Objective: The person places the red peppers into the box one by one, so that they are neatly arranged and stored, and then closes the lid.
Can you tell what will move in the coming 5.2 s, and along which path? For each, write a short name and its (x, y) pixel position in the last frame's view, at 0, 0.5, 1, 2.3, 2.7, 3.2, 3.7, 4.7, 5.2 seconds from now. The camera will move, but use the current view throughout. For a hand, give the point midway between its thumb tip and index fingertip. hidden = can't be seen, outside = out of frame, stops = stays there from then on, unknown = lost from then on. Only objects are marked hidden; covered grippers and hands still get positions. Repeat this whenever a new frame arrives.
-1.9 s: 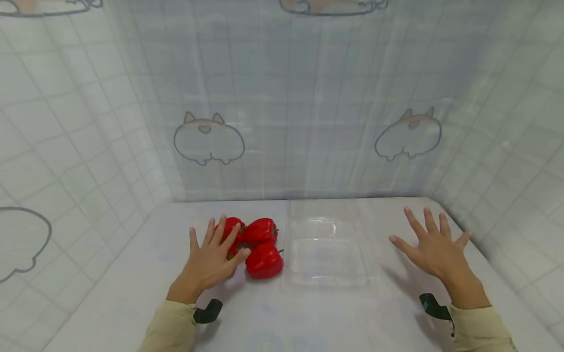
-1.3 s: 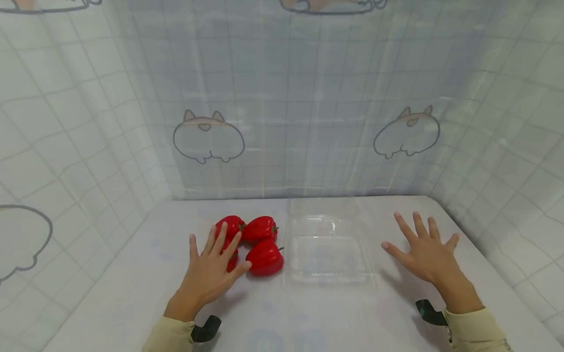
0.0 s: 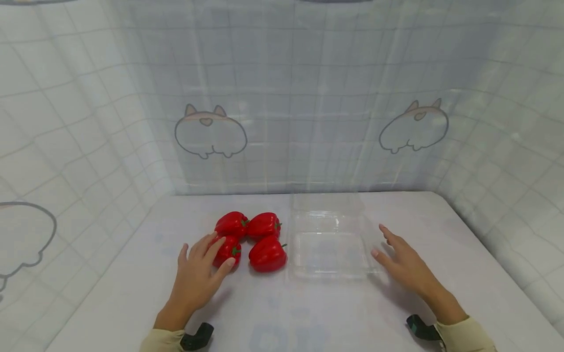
red bell pepper: (227, 251) (227, 251) (227, 251) (224, 251) (224, 252) (223, 250) (228, 243) (277, 219) (294, 220)
left hand: (220, 252) (211, 248) (213, 250) (214, 258) (215, 256) (215, 257) (219, 245) (269, 221) (287, 218)
right hand: (372, 239) (367, 240) (364, 242) (362, 248) stops

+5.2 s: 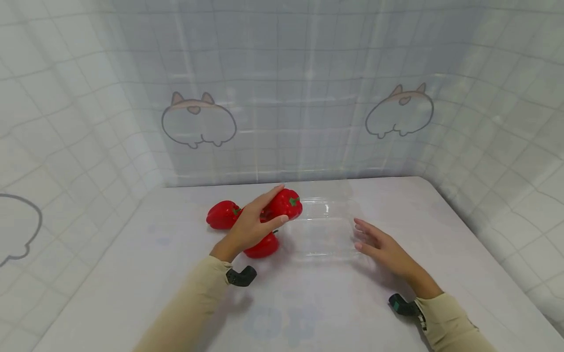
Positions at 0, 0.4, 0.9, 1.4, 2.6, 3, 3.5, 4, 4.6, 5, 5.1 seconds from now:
red bell pepper: (285, 204) (289, 204) (292, 199) (299, 200) (322, 207) (328, 209) (327, 209) (330, 212) (333, 212) stops
left hand: (278, 204) (280, 199) (287, 197) (294, 198) (316, 207) (322, 207) (322, 207) (325, 211) (329, 211) stops

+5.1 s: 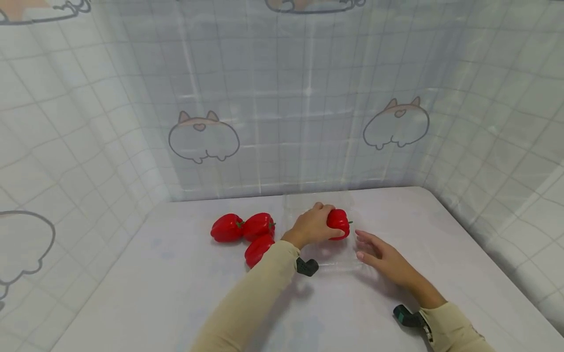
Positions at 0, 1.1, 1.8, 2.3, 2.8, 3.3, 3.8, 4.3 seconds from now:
left hand: (332, 224) (338, 229) (335, 230) (330, 229) (316, 240) (289, 237) (251, 235) (250, 240)

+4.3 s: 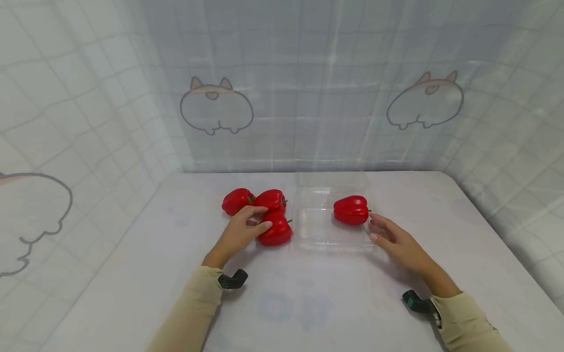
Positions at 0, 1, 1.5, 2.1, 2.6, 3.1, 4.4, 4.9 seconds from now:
red bell pepper: (274, 228) (273, 230) (274, 231) (273, 231) (273, 230) (270, 225) (275, 218) (279, 217)

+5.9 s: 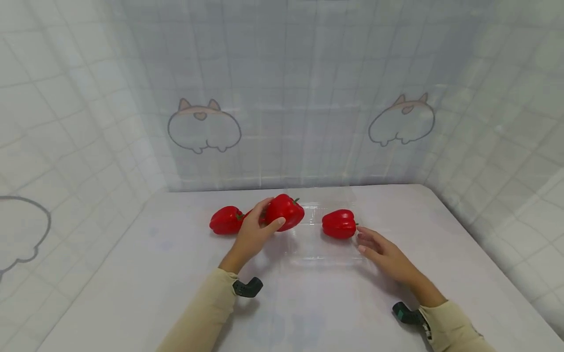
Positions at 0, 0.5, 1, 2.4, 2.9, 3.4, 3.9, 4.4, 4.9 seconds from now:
red bell pepper: (285, 212) (289, 211) (299, 210) (306, 207) (307, 211) (307, 214) (307, 218) stops
left hand: (272, 212) (277, 209) (290, 210) (301, 205) (302, 211) (303, 215) (304, 220) stops

